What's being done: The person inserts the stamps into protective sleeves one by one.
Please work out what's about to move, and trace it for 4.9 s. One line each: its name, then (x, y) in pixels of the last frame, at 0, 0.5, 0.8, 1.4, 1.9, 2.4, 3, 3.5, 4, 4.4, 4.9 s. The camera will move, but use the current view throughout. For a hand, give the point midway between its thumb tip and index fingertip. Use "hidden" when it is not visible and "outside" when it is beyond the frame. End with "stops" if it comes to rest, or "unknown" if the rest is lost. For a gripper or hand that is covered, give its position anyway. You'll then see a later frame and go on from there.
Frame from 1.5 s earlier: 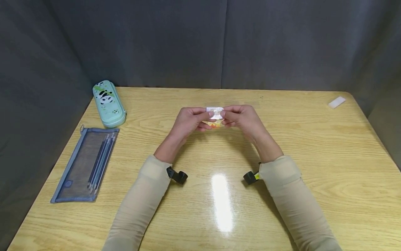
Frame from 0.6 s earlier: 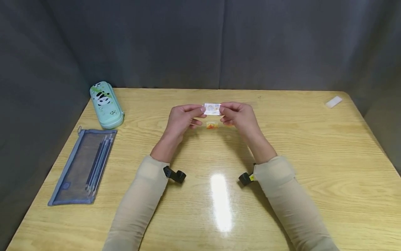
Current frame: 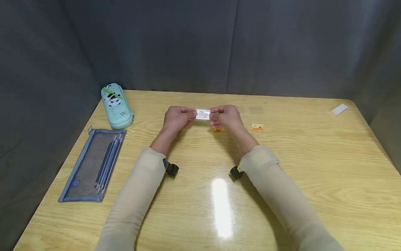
white stamp in clear sleeve: (203, 114) (195, 118) (194, 119) (194, 119) hidden hidden hidden hidden hidden hidden hidden
orange stamp: (219, 130) (219, 130) (219, 130) (219, 130) (219, 130) (219, 130) (219, 128) (234, 108) (236, 108) (240, 107) (241, 106)
clear plastic sleeve: hidden hidden hidden (217, 110) (217, 110) (217, 110) (219, 111) (215, 103) (214, 104) (217, 102) (220, 104)
left hand: (197, 113) (189, 115) (186, 115) (202, 102) (210, 106) (214, 109) (214, 114) (213, 111) (213, 108) (217, 107) (220, 106)
right hand: (210, 115) (210, 116) (216, 115) (225, 115) (223, 125) (223, 126) (224, 126) (236, 112) (239, 110) (243, 109) (243, 109)

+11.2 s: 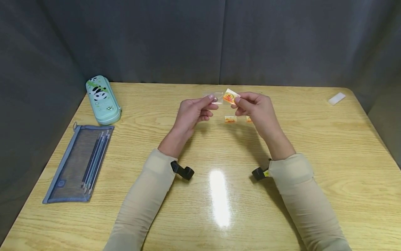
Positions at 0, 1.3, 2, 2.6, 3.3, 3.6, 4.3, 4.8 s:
orange stamp: (231, 97) (228, 105) (225, 105) (224, 105) (224, 106) (226, 105) (225, 105) (222, 105)
clear plastic sleeve: (215, 98) (217, 101) (222, 105) (221, 105) (223, 106) (224, 104) (223, 105) (221, 106)
left hand: (215, 100) (219, 106) (222, 107) (223, 107) (224, 108) (219, 104) (216, 104) (213, 103)
right hand: (233, 100) (230, 108) (231, 106) (230, 106) (228, 109) (230, 107) (230, 107) (228, 104)

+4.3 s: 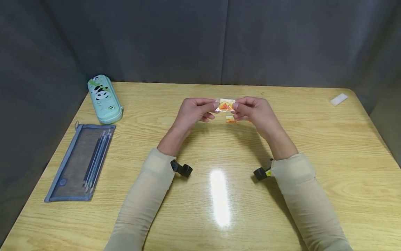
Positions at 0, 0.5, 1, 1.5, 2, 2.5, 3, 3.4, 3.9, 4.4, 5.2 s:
orange stamp: (227, 105) (224, 105) (210, 99) (207, 109) (207, 110) (208, 113) (208, 113) (208, 113) hidden hidden hidden
clear plastic sleeve: (225, 105) (223, 105) (209, 99) (206, 109) (206, 110) (208, 113) (208, 113) (208, 113) hidden hidden hidden
left hand: (218, 104) (215, 103) (204, 100) (198, 112) (196, 112) (204, 111) (209, 108) (216, 100) (226, 98) (230, 100) (226, 104)
right hand: (232, 107) (229, 104) (217, 99) (213, 108) (214, 105) (226, 97) (242, 98) (245, 105) (239, 115) stops

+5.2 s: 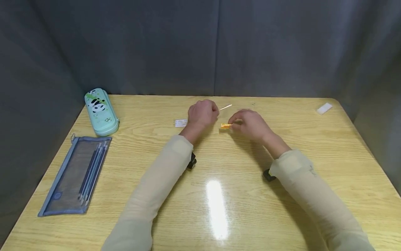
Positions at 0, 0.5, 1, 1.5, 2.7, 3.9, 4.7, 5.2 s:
orange stamp: (226, 126) (227, 118) (228, 113) (230, 113) (230, 113) (231, 110) stops
clear plastic sleeve: (225, 107) (208, 113) (209, 114) (212, 117) (213, 117) (209, 113) (212, 110) (213, 113)
left hand: (217, 115) (206, 122) (207, 117) (212, 116) (210, 111) (210, 110) (210, 111) (212, 114)
right hand: (229, 127) (228, 120) (229, 114) (231, 113) stops

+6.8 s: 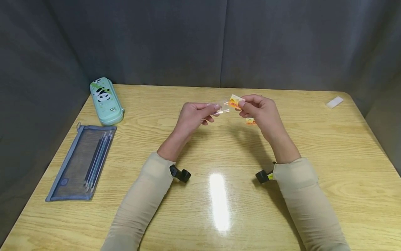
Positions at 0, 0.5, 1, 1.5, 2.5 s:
orange stamp: (236, 102) (235, 105) (237, 102) (234, 109) (231, 114)
right hand: (237, 104) (236, 106) (237, 104) (235, 110) (234, 116)

